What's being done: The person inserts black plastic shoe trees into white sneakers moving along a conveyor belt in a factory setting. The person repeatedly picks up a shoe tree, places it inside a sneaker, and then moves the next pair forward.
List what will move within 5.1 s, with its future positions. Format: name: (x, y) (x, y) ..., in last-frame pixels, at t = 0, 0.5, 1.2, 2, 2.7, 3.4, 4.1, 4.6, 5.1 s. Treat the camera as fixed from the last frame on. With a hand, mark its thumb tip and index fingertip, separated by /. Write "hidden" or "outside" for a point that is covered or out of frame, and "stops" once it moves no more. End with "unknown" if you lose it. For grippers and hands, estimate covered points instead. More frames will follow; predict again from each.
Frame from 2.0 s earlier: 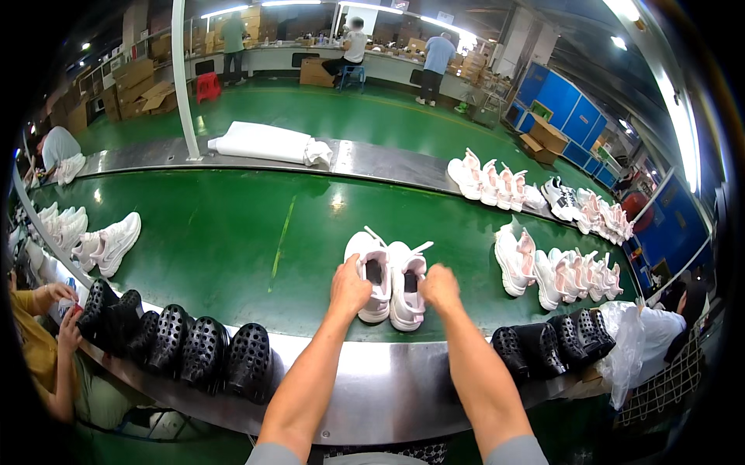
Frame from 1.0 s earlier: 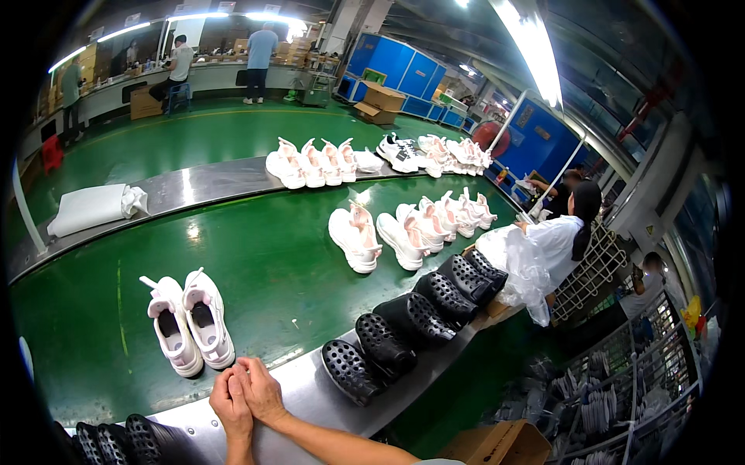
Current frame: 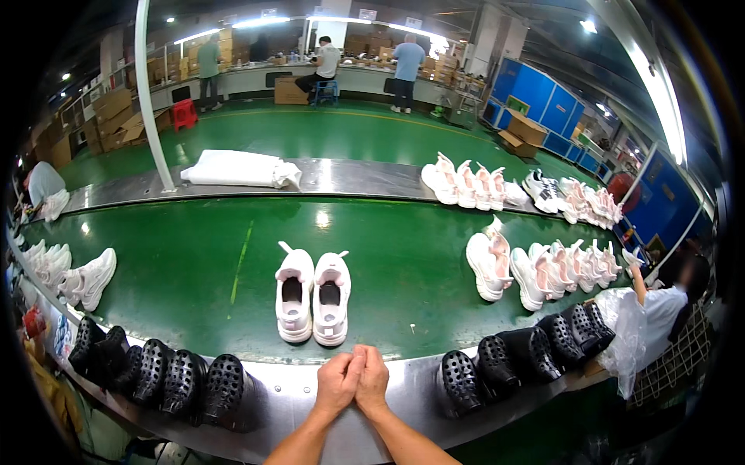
left hand: (361, 358)/(357, 363) (365, 360)/(360, 364) (366, 359)/(361, 363) (368, 359)/(363, 362) (366, 358)/(363, 364) (367, 357)/(363, 365) (371, 356)/(368, 363) (375, 357)/(370, 365) (378, 356)/(374, 364)
right hand: (357, 351)/(357, 351) (359, 352)/(359, 353) (361, 352)/(361, 352) (364, 352)/(364, 351) (364, 352)/(363, 352) (365, 351)/(364, 352) (369, 350)/(368, 351) stops

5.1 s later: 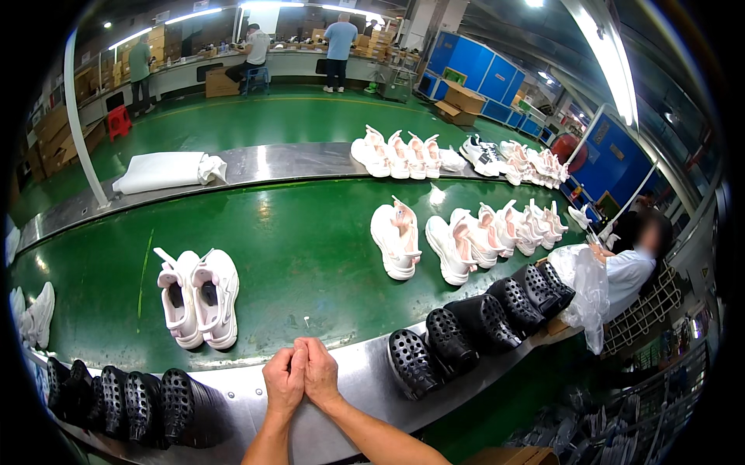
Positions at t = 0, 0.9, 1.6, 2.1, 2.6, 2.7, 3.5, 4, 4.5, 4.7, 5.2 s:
left hand: (301, 351)/(301, 358) (302, 349)/(303, 357) (308, 348)/(308, 356) (312, 347)/(311, 356) (315, 347)/(314, 355) (316, 346)/(315, 355) (321, 345)/(320, 353) (325, 343)/(324, 353) (327, 343)/(326, 352) stops
right hand: (298, 344)/(299, 344) (302, 344)/(303, 342) (307, 342)/(308, 340) (310, 342)/(310, 340) (313, 341)/(314, 340) (314, 340)/(314, 340) (319, 339)/(319, 338) (323, 338)/(323, 337) (326, 336)/(326, 337) stops

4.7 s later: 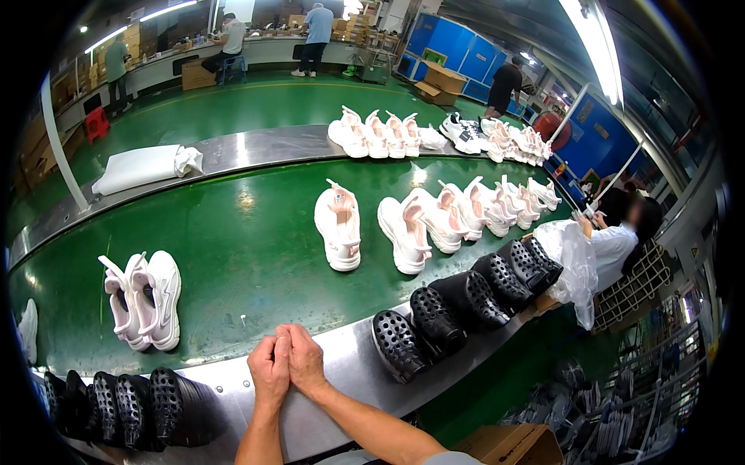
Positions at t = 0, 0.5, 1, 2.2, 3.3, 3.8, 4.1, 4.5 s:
white sneaker with pink lining: (338, 227) (338, 227) (338, 227) (338, 227) (359, 224) (271, 260) (286, 263) (258, 271)
white sneaker with pink lining: (403, 234) (403, 234) (403, 234) (403, 234) (382, 240) (298, 271) (304, 265) (304, 265)
left hand: (283, 338)/(285, 347) (286, 337)/(287, 346) (288, 338)/(288, 345) (273, 338)/(281, 345) (384, 267)/(367, 260) (298, 305)/(291, 288) (292, 296)/(284, 269) (310, 333)/(309, 330)
right hand: (281, 332)/(283, 331) (285, 330)/(286, 330) (286, 331)/(287, 331) (289, 330)/(289, 325) (259, 355)/(259, 348) (260, 352)/(263, 348) (274, 354)/(278, 353) (411, 371)/(435, 350)

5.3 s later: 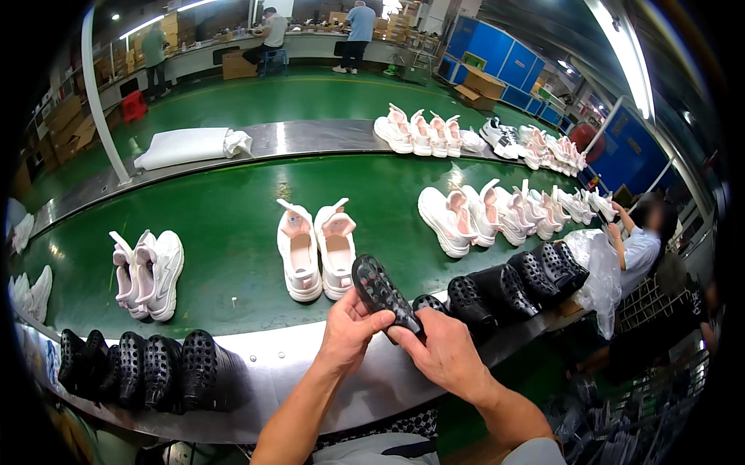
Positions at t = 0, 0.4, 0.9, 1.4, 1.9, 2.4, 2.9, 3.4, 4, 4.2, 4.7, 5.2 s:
white sneaker with pink lining: (299, 251) (299, 251) (299, 251) (299, 251) (299, 251) (299, 251) (299, 251) (297, 245) (300, 264) (296, 267) (298, 259) (305, 273)
white sneaker with pink lining: (336, 249) (337, 253) (347, 263) (338, 255) (349, 247) (336, 247) (336, 247) (336, 247) (336, 247) (336, 247) (321, 242) (348, 255)
black perforated plastic shoe tree: (384, 296) (360, 268) (346, 257) (335, 247) (352, 247) (340, 247) (340, 247) (340, 247) (340, 247) (340, 247) (332, 240) hidden
black perforated plastic shoe tree: (199, 367) (199, 367) (199, 367) (199, 367) (199, 367) (198, 367) (309, 346) (331, 281) (307, 273) (301, 271) (298, 253) hidden
left hand: (391, 315)/(382, 285) (339, 225)/(330, 205) (335, 233)/(338, 232) (330, 232)/(327, 214) (343, 297)/(329, 286) (221, 395)/(186, 387) (296, 320)/(285, 282) (301, 241)/(282, 231) (297, 231)/(291, 231) (290, 240)/(285, 238) (291, 254)/(290, 236) (292, 267)/(291, 253)
right hand: (395, 331)/(419, 330) (366, 261)/(384, 277) (340, 253)/(345, 256) (343, 241)/(349, 233) (351, 274)/(362, 250) (293, 318)/(298, 303) (319, 342)/(306, 354) (331, 294)/(348, 306) (305, 256)/(307, 258) (305, 266)/(308, 266) (337, 264)/(346, 256) (320, 255)/(312, 247)

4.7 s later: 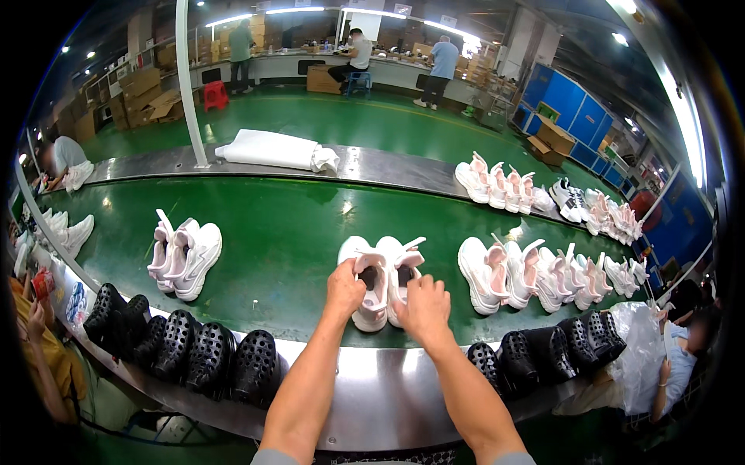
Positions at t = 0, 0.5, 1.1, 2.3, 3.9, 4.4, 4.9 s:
white sneaker with pink lining: (365, 285) (369, 300) (373, 299) (398, 303) (408, 384) (381, 379) (375, 305)
white sneaker with pink lining: (400, 277) (431, 296) stops
black perforated plastic shoe tree: (367, 279) hidden hidden hidden hidden hidden (381, 317)
left hand: (360, 278)/(363, 261) (358, 290)/(360, 278) (362, 293)/(370, 287) (350, 331)/(363, 304) (375, 389)/(378, 357) (357, 406)/(340, 418) (349, 319)/(338, 335)
right hand: (403, 298)/(412, 292) (389, 286)/(382, 276) (402, 279)/(397, 277) (423, 299)/(426, 295) (405, 364)/(413, 364) (378, 401)/(378, 388) (420, 331)/(424, 321)

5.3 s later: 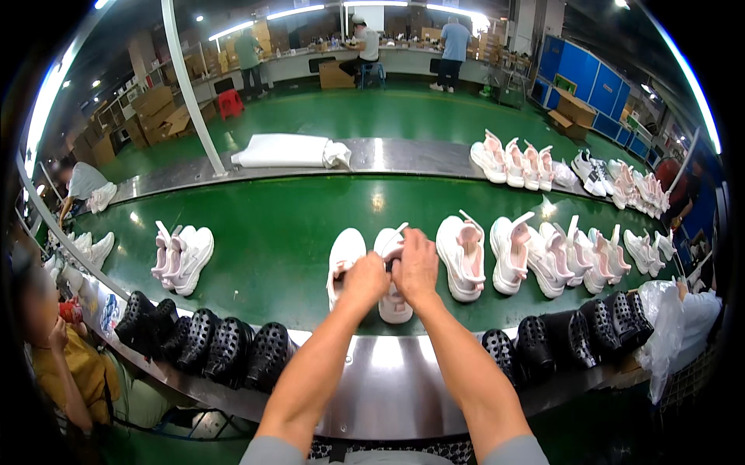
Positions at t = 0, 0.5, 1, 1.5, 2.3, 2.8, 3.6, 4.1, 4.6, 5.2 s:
white sneaker with pink lining: (393, 277) (398, 275) (397, 277) (393, 280) (397, 279) (397, 299) (390, 298) (352, 272) stops
white sneaker with pink lining: (461, 257) (461, 257) (461, 257) (461, 257) (461, 257) (461, 257) (461, 257) (461, 257) (437, 251) (447, 268)
white sneaker with pink lining: (509, 253) (509, 253) (509, 253) (509, 253) (509, 253) (509, 253) (509, 253) (509, 253) (483, 250) (471, 276)
black perforated plastic shoe tree: (342, 297) (350, 282) stops
left hand: (386, 274)/(376, 268) (390, 279)/(388, 263) (399, 271)/(401, 253) (386, 287)/(389, 283) (389, 293)/(383, 296) (386, 316)/(378, 319) (379, 314)/(371, 320) (356, 293)/(352, 289) (439, 290)/(443, 275) (438, 306)/(440, 292)
right hand: (402, 262)/(410, 235) (400, 270)/(398, 253) (401, 279)/(408, 275) (398, 281)/(402, 280) (428, 263)/(419, 278) (411, 262)/(410, 273) (388, 302)/(391, 317) (396, 324)/(400, 321) (475, 275)/(489, 268) (514, 324)/(532, 319)

